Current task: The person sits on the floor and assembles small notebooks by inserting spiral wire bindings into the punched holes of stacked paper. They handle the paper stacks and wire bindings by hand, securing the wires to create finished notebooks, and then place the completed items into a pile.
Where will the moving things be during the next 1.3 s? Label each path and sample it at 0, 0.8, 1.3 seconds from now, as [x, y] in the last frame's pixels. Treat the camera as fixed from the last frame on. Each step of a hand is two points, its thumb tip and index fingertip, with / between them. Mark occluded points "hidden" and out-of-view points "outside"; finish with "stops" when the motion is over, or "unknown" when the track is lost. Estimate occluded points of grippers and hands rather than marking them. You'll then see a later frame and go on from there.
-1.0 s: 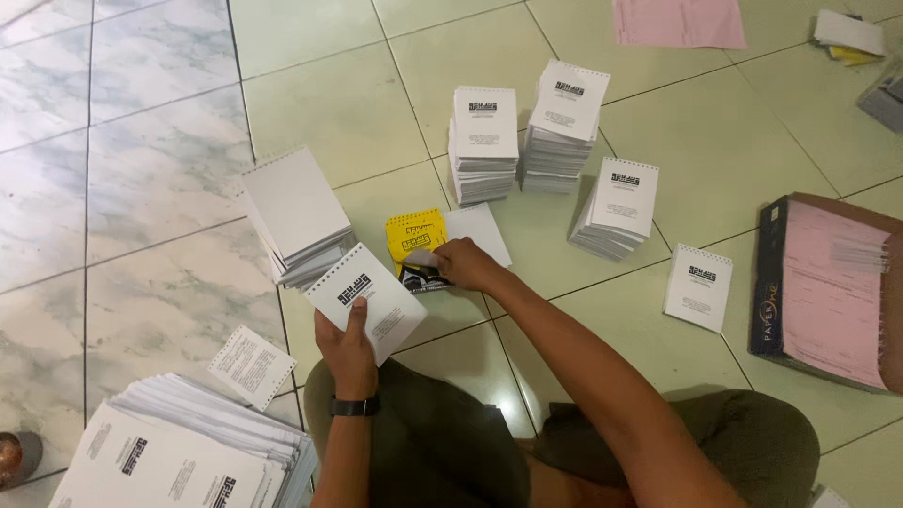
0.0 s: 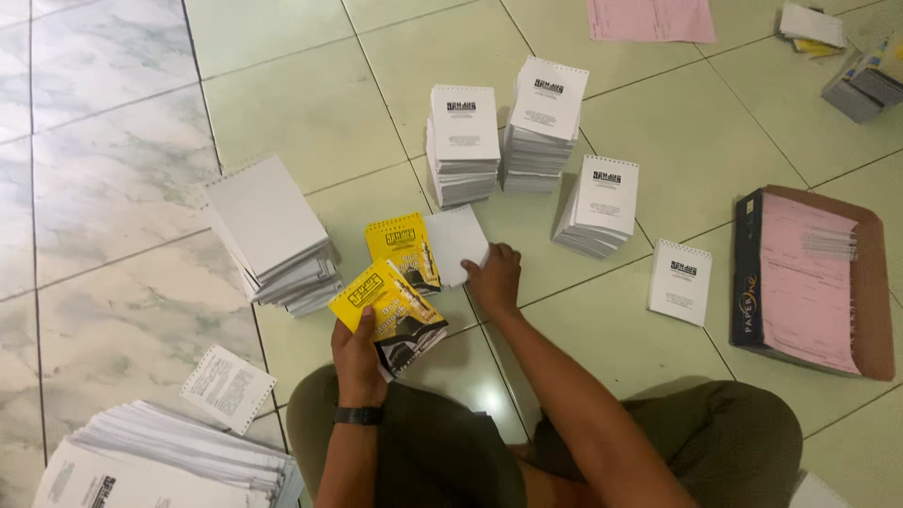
blank white cover sheet: [457, 244] [459, 314] hidden
left hand: [365, 306]/[369, 296] [459, 307]/[441, 288] [542, 308]/[541, 291]
right hand: [464, 260]/[489, 246] [486, 328]/[502, 297] [567, 319]/[565, 310]

